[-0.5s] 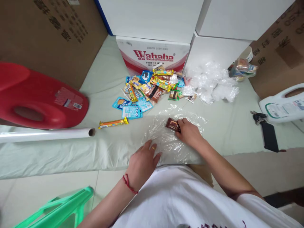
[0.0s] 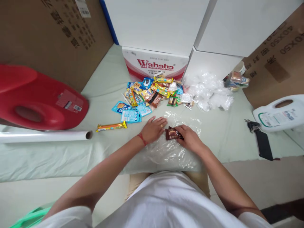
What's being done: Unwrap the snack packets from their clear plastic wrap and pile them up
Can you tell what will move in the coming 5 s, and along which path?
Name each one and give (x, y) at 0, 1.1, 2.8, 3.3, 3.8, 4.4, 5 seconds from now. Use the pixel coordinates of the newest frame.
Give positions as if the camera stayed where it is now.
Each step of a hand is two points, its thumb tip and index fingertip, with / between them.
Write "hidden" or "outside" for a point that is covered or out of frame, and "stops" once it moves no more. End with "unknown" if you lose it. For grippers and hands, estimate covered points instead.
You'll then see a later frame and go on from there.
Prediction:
yellow and orange snack bar: (161, 91) (161, 91) (161, 91) (161, 91) (161, 91) (161, 91) (151, 95)
left hand: (165, 128)/(168, 123) (160, 135)/(163, 125) stops

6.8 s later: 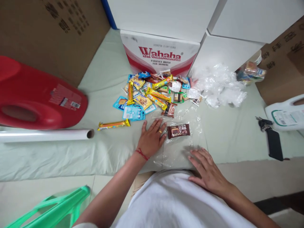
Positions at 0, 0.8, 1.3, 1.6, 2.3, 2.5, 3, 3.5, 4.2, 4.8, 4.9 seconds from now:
clear plastic wrap sheet: (180, 140) (178, 143) (178, 137) (180, 128) (175, 125) (185, 126) (178, 126) (173, 130) (178, 132) (183, 130) (184, 130)
left hand: (165, 134)/(167, 124) (156, 161)/(168, 144) (164, 152)/(165, 142) (160, 135)/(162, 136) (154, 133)/(157, 128) (175, 139)/(180, 136) (165, 126)/(160, 130) (160, 124)/(156, 113) (160, 134)/(158, 131) (176, 138)/(180, 128) (175, 138)/(179, 128)
right hand: (189, 176)/(187, 158) (203, 156)/(200, 153) (204, 150)/(202, 151) (204, 125)/(203, 127) (202, 116)/(199, 114) (196, 112)/(190, 105) (176, 112)/(174, 112) (181, 134)/(175, 134) (184, 141)/(174, 134) (198, 122)/(193, 119) (203, 119)/(200, 113)

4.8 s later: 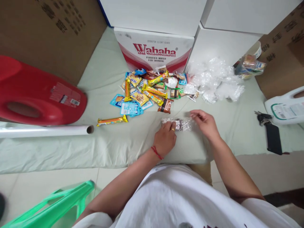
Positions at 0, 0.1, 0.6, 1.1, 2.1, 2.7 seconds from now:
dark brown cocoa snack packet: (177, 125) (176, 125) (176, 125) (177, 124) (176, 125) (170, 117)
clear plastic wrap sheet: (179, 125) (180, 125) (180, 124) (181, 124) (177, 125) (170, 117)
left hand: (172, 133)/(176, 123) (172, 133)/(175, 123) (171, 131)/(175, 121) (171, 131)/(176, 122) (171, 131)/(178, 124) (168, 121)/(169, 116)
right hand: (193, 116)/(189, 114) (199, 114)/(196, 108) (196, 119)/(194, 117) (194, 118)/(192, 118) (164, 141)/(162, 131) (187, 133)/(183, 133)

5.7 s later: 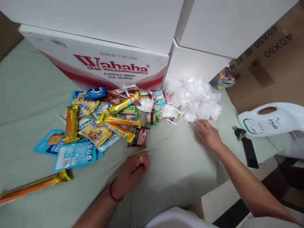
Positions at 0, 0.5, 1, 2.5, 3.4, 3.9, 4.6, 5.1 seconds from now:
clear plastic wrap sheet: (191, 115) (175, 145) (164, 158) (160, 166) (166, 161) (181, 146) (162, 179) (152, 187)
left hand: (143, 167)/(143, 175) (148, 165)/(147, 167) (162, 172)/(159, 148) (142, 157)/(137, 154) (158, 168)/(152, 151) (154, 160)/(149, 157) (151, 178)/(149, 158) (116, 205)/(107, 185)
right hand: (197, 130)/(195, 125) (183, 140)/(184, 140) (171, 159)/(174, 154) (189, 169)/(183, 174) (173, 143)/(173, 141) (200, 144)/(199, 142) (183, 165)/(182, 159) (180, 154)/(182, 152)

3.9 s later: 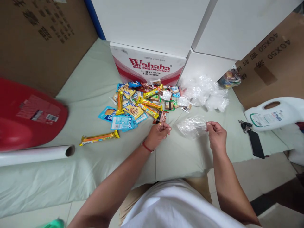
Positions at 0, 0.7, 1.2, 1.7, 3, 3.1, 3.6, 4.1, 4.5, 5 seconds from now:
clear plastic wrap sheet: (192, 127) (180, 139) (171, 149) (180, 141) (178, 148) (178, 148) (177, 144) (168, 154) (164, 151) (163, 155)
left hand: (174, 128)/(169, 129) (173, 136)/(169, 128) (148, 155)/(140, 145) (176, 160)/(177, 151) (146, 134)/(145, 136) (147, 134)/(145, 136) (146, 135)/(145, 133) (137, 165)/(133, 155) (132, 173)/(141, 173) (131, 177)/(139, 168)
right hand: (207, 123)/(207, 124) (196, 127)/(195, 128) (192, 128)/(193, 130) (195, 127)/(197, 131) (209, 142)/(205, 145) (208, 134)/(202, 136) (186, 128)/(183, 125) (162, 121)/(157, 123) (154, 120)/(148, 121) (140, 129)/(137, 131)

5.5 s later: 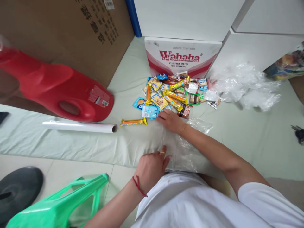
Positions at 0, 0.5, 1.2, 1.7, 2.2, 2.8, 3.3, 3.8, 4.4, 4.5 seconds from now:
clear plastic wrap sheet: (183, 146) (179, 147) (187, 150) (184, 150) (193, 154) (187, 151) (189, 152) (186, 152) (183, 149) (182, 148)
left hand: (166, 157)/(164, 150) (163, 145)/(170, 142) (165, 139)/(163, 128) (164, 141)/(170, 134) (165, 145)/(172, 139) (167, 147)/(172, 142) (167, 146)/(172, 141) (164, 145)/(170, 138) (164, 144)/(168, 137) (164, 142)/(167, 134)
right hand: (159, 120)/(158, 121) (173, 108)/(168, 108) (201, 190)/(191, 178) (204, 174)/(198, 167) (192, 123)/(188, 123) (170, 116)/(168, 119) (174, 131)/(169, 129) (168, 122)/(166, 121) (162, 117)/(163, 118) (163, 114)/(161, 115)

